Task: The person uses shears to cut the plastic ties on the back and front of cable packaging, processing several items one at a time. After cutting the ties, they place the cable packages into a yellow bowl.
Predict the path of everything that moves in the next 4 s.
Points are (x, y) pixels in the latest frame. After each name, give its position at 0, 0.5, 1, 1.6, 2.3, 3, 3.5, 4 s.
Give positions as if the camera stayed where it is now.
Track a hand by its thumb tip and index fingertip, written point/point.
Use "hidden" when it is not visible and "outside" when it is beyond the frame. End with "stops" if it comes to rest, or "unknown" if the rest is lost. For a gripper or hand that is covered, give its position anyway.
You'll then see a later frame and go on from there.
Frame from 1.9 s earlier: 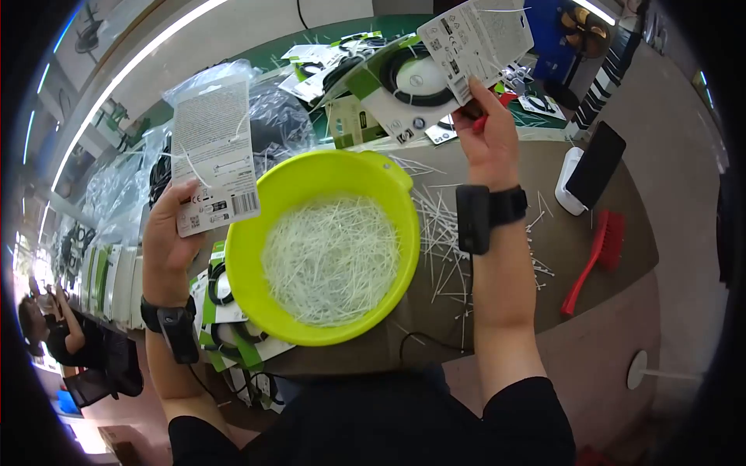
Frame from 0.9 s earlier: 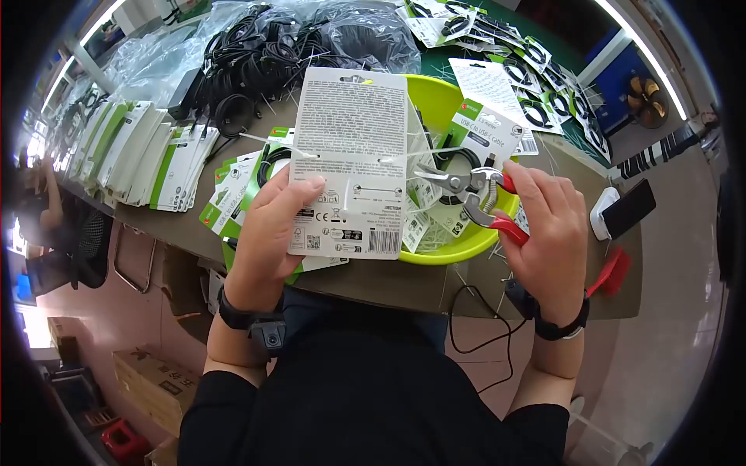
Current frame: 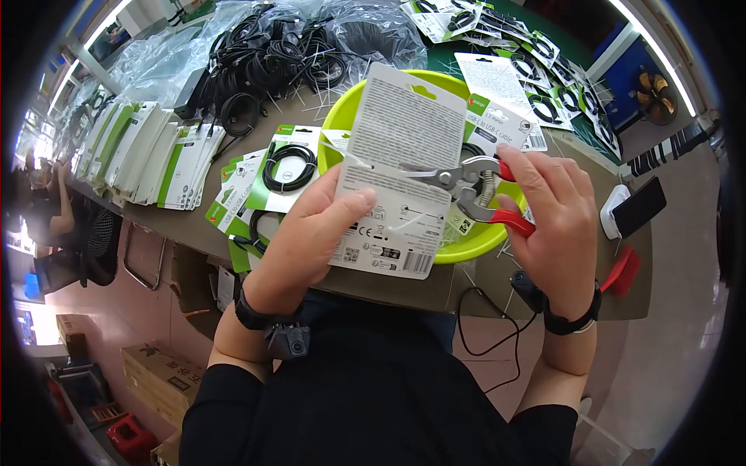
red-handled shears: (476, 186) (471, 184) (454, 214) (547, 137) (441, 191) (411, 171) (527, 153) (555, 172)
green-and-white cable package: (399, 172) (407, 173) (387, 169) (446, 138) (346, 108) (317, 133) (275, 170) hidden
green-and-white cable package: (422, 137) (422, 137) (422, 137) (422, 137) (422, 137) (422, 137) (422, 137) (436, 125)
left hand: (366, 190)/(383, 163) (382, 195)/(400, 167) (359, 174)/(382, 156) (414, 186)/(410, 117) (344, 154)/(333, 115) (316, 151)/(329, 122) (290, 133)/(270, 94) (409, 106)/(434, 92)
right hand: (513, 201)/(509, 150) (500, 210)/(497, 160) (506, 218)/(493, 177) (481, 185)/(489, 146) (481, 221)/(476, 167) (408, 197)/(412, 158) (500, 180)/(517, 146) (526, 197)/(540, 163)

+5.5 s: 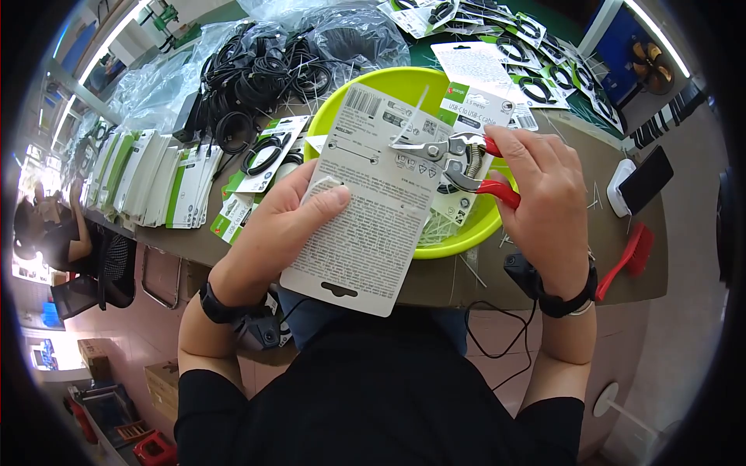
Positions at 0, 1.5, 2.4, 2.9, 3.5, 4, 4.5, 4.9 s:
red-handled shears: (464, 160) (524, 113) (424, 168) (415, 132) (433, 100) (497, 106) (540, 124) (495, 172)
green-and-white cable package: (367, 198) (408, 111) (299, 87) (322, 102) (307, 86) (243, 189) (237, 184) (237, 184)
green-and-white cable package: (375, 190) (375, 190) (375, 190) (375, 190) (375, 190) (375, 190) (382, 167) (287, 118)
left hand: (346, 192)/(360, 169) (326, 96)/(333, 60) (310, 116)/(293, 83) (303, 104)/(311, 79) (330, 141)/(302, 105) (201, 171)/(195, 140) (351, 160)/(365, 136) (288, 115)/(343, 115)
right hand: (503, 182)/(493, 132) (464, 149)/(467, 119) (464, 198)/(457, 144) (441, 178)/(444, 127) (404, 143)/(415, 113) (485, 148)/(481, 116) (511, 158)/(511, 124) (491, 186)/(498, 137)

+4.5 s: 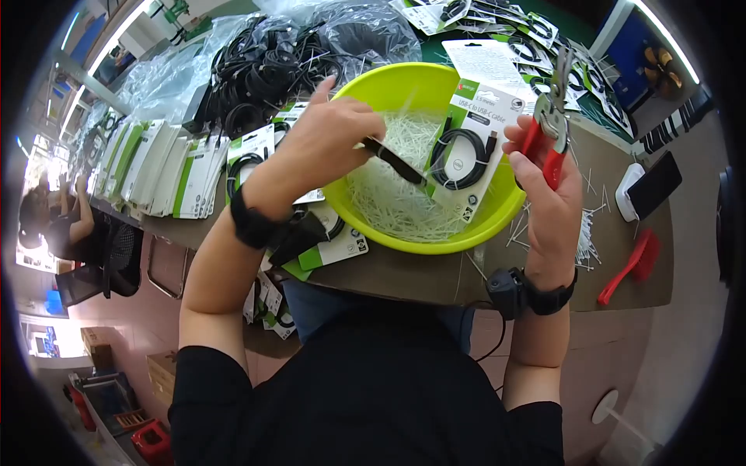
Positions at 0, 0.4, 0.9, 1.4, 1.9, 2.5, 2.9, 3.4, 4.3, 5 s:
red-handled shears: (550, 122) (503, 169) (478, 169) (456, 170) (446, 147) (411, 168) (412, 168) (502, 142) (499, 130) (343, 155)
green-and-white cable package: (390, 161) (295, 102) (322, 162) (328, 168) (349, 183) (355, 187) (354, 189) (352, 150) (401, 171) (355, 188)
left hand: (360, 153)/(374, 130) (297, 106)/(353, 107) (295, 148)/(382, 154) (300, 147)/(394, 162) (324, 156)/(417, 186) (341, 168)/(415, 186) (343, 166)/(419, 186) (327, 149)/(330, 115) (377, 218)/(369, 161) (331, 222)/(325, 167)
right hand: (520, 155)/(521, 121) (500, 182)/(508, 133) unknown

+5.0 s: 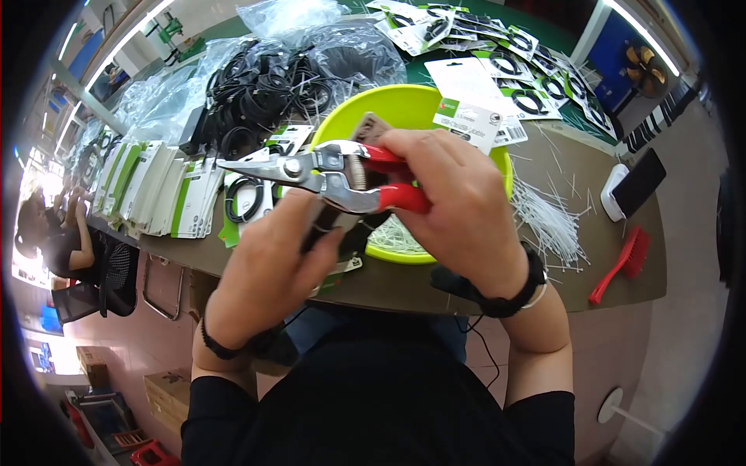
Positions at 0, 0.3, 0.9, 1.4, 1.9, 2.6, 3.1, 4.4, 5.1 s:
red-handled shears: (336, 175) (382, 111) (514, 71) (514, 102) (432, 185) (430, 174) (388, 181) (451, 175) (411, 201)
green-and-white cable package: (347, 204) (267, 237) (243, 200) stops
green-and-white cable package: (466, 126) (466, 126) (466, 126) (330, 131) (311, 170) (328, 178) (350, 183) (299, 143) (308, 138)
left hand: (327, 236)/(320, 186) (236, 240)/(238, 206) (303, 179)/(293, 139) (313, 147)/(345, 131) (288, 166)/(373, 171) (300, 169)/(384, 177) (307, 169)/(400, 191) (285, 161)/(337, 147) (298, 170)/(295, 141)
right hand: (387, 186)/(384, 137) (407, 152)/(408, 112) (492, 105)/(494, 88) (490, 140)/(497, 106) (467, 201)/(462, 159) (460, 200)/(448, 155) (439, 193)/(418, 146) (447, 202)/(446, 151) (459, 214)/(442, 168)

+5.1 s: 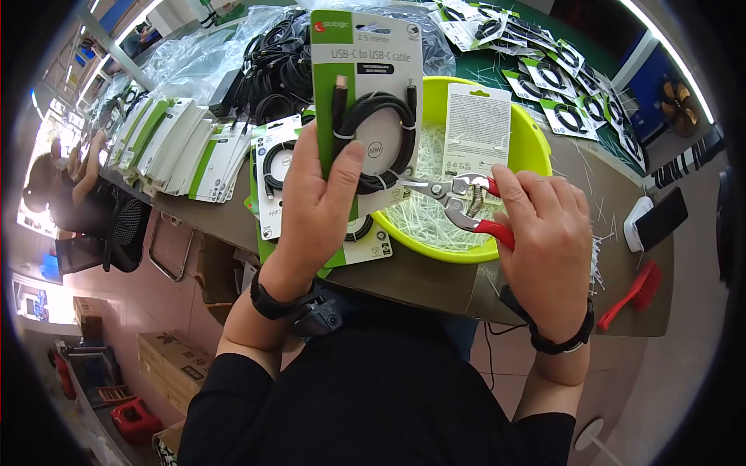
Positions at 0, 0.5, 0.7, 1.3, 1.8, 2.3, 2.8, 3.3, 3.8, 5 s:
red-handled shears: (464, 198) (431, 167) (440, 153) (491, 112) (539, 117) (514, 180) (524, 173) (478, 168) (481, 195) (474, 180)
green-and-white cable package: (367, 114) (394, 124) (386, 126) (335, 144) stops
green-and-white cable package: (477, 134) (477, 134) (477, 134) (478, 144) (447, 119) (423, 141) (428, 143) (452, 159) (415, 145) (376, 108)
left hand: (355, 145)/(354, 115) (378, 151)/(388, 129) (371, 151)/(383, 132) (390, 151)/(377, 104) (410, 126)/(434, 117) (385, 156)/(401, 135) (393, 159)/(407, 138) (422, 175)/(439, 158) (386, 149)/(409, 138) (366, 123)/(375, 98)
right hand: (508, 219)/(502, 171) (454, 203)/(458, 161) (449, 184)/(464, 149) (490, 139)/(493, 132) (524, 165)/(531, 129) (544, 204)/(547, 163) (540, 211)/(542, 172) (522, 187)/(520, 146) (529, 204)/(519, 166) (505, 207)/(509, 160)

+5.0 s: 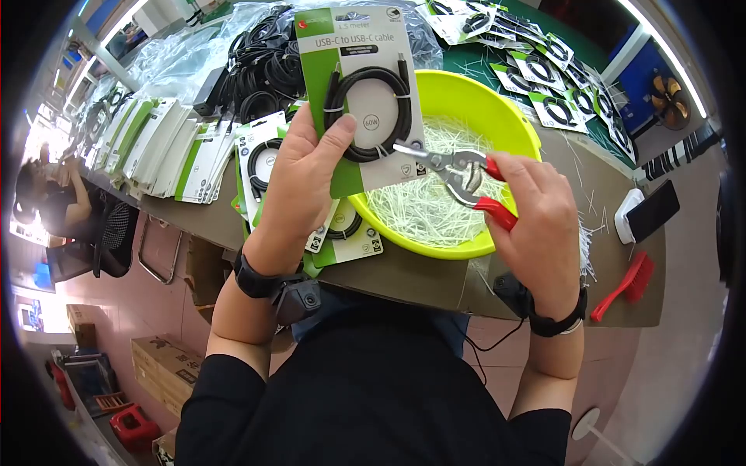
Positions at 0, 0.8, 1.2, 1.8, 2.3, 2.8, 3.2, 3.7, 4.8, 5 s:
red-handled shears: (464, 175) (436, 146) (526, 125) (285, 245) (324, 186) (316, 222) (243, 316) (204, 330) (201, 167) (155, 342)
green-and-white cable package: (361, 103) (379, 105) (312, 109) (265, 182) (277, 185) (289, 187) (220, 246) hidden hidden hidden
stack of cable packages: (259, 186) (259, 186) (259, 186) (261, 205) (277, 189) (269, 192) (217, 232) (230, 308) (230, 313) hidden
green-and-white cable package: (347, 231) (347, 231) (347, 231) (347, 231) (347, 231) (347, 231) (347, 231) (347, 231) (182, 267) hidden
green-and-white cable package: (310, 110) (310, 110) (310, 110) (310, 110) (310, 110) (310, 110) (310, 110) (310, 110) (192, 148) (149, 267)
left hand: (351, 118)/(360, 92) (376, 127)/(383, 101) (310, 133)/(317, 109) (237, 203)/(245, 208) (252, 189)/(263, 183) (249, 191)/(264, 173) (199, 262)/(206, 239) (211, 327)/(218, 317) (177, 275)/(169, 256) (171, 318)/(171, 304)
right hand: (496, 202)/(500, 154) (458, 180)/(467, 136) (481, 157)/(492, 131) (290, 272)/(272, 222) (304, 226)/(320, 172) (318, 239)/(306, 197) (270, 289)/(234, 271) (227, 316)/(199, 302) (189, 181)/(187, 157) (174, 322)/(163, 314)

